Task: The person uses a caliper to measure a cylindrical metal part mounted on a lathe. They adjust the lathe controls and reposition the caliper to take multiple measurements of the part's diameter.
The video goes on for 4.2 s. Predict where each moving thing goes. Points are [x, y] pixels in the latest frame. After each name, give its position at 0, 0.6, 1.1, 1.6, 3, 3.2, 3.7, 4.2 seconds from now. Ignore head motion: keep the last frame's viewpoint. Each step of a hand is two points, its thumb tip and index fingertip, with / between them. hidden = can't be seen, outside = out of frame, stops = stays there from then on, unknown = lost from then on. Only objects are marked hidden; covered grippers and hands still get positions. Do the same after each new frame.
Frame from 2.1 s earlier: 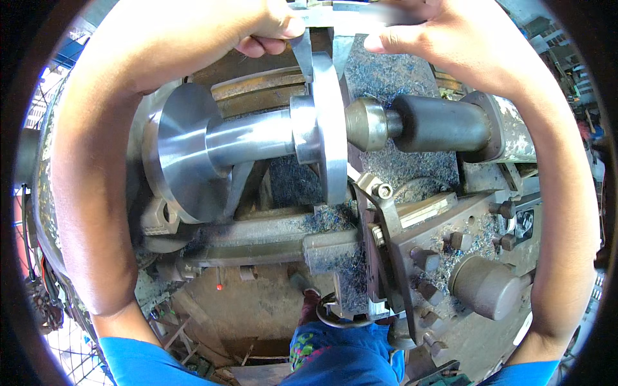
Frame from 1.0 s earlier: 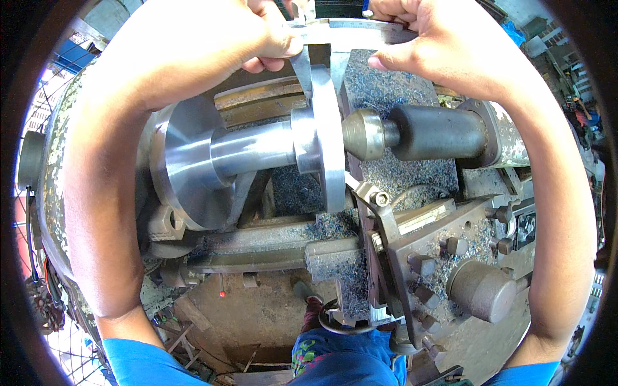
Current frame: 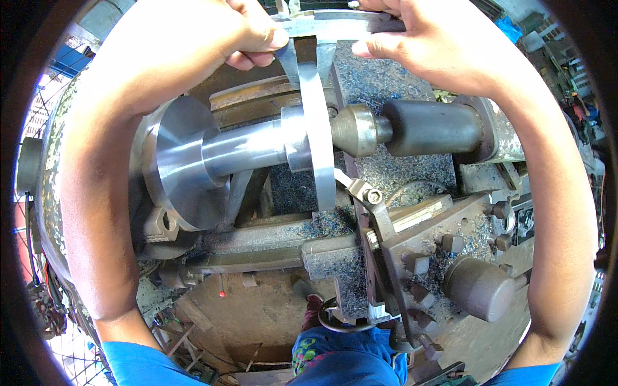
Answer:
steel vernier caliper: [333, 24] [334, 25] [333, 25] [333, 25] [523, 383] [538, 328] [511, 225] [499, 235]
left hand: [296, 26]/outside [292, 25]/outside [288, 21]/outside [290, 23]/outside [279, 348]/[284, 345] [275, 342]/[276, 340] [300, 338]/[295, 333] [319, 330]/[315, 327]
right hand: [369, 45]/[381, 38] [365, 46]/[377, 35] [364, 42]/[376, 30] [364, 43]/[373, 31] [499, 366]/[510, 363] [498, 336]/[504, 327] [487, 254]/[495, 240] [513, 278]/[520, 267]

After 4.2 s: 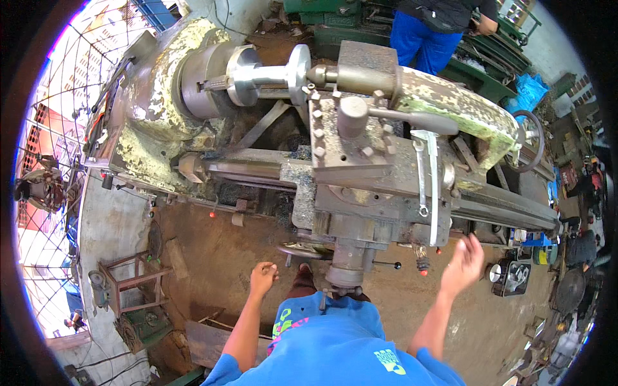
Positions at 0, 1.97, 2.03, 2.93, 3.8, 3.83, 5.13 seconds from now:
left hand: [275, 266]/[273, 265] [295, 245]/[288, 251] [296, 246]/[290, 252] [288, 250]/[286, 253] stops
right hand: [461, 244]/[471, 237] [330, 283]/[372, 270] stops

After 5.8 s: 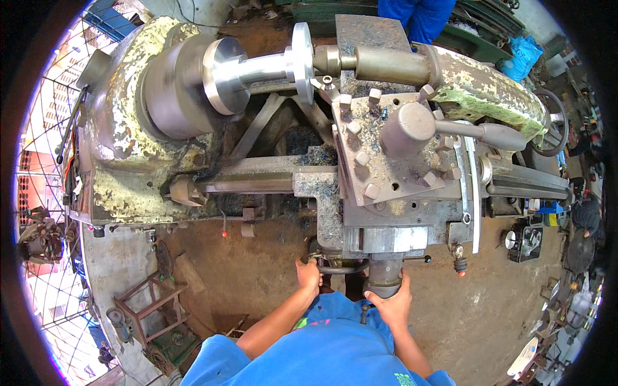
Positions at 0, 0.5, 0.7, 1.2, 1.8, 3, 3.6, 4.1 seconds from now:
feed lever with black ball knob: [428, 259] [428, 259] [428, 259] [428, 259] [428, 259] [408, 254] [418, 251] [418, 251]
left hand: [313, 260]/[301, 257] [315, 260]/[299, 259] [316, 260]/[299, 258] [312, 260]/[304, 255] [310, 259]/[302, 255] [315, 256]/[314, 261] stops

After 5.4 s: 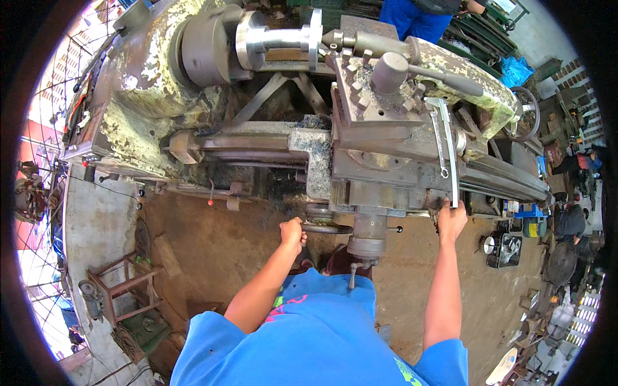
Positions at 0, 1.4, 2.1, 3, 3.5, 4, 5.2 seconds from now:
lathe carriage handwheel: [323, 228] [323, 231] [324, 230] [323, 230] [324, 230] [322, 230] [310, 225]

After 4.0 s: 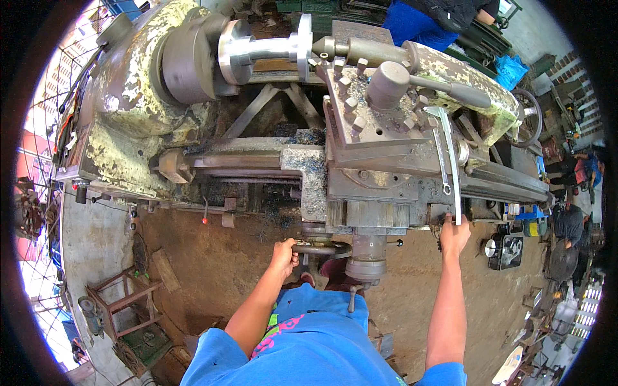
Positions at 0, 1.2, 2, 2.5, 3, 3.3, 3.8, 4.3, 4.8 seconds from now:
lathe carriage handwheel: [320, 248] [307, 242] [307, 240] [318, 246] [319, 246] [318, 247] [304, 239] [307, 243] [319, 247]

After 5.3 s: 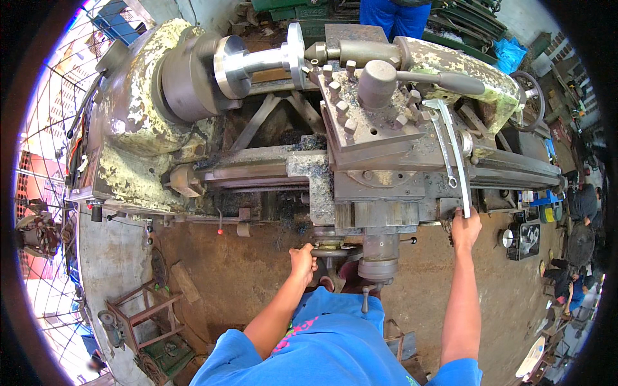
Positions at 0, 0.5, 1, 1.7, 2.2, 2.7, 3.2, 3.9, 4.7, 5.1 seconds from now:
right hand: [461, 210]/[464, 211] [461, 209]/[464, 212] [461, 210]/[464, 213] [416, 247]/[411, 247] [413, 239]/[406, 234] [419, 238]/[413, 241] [419, 239]/[413, 242] [419, 238]/[414, 242] [433, 236]/[422, 239] [464, 237]/[461, 236]

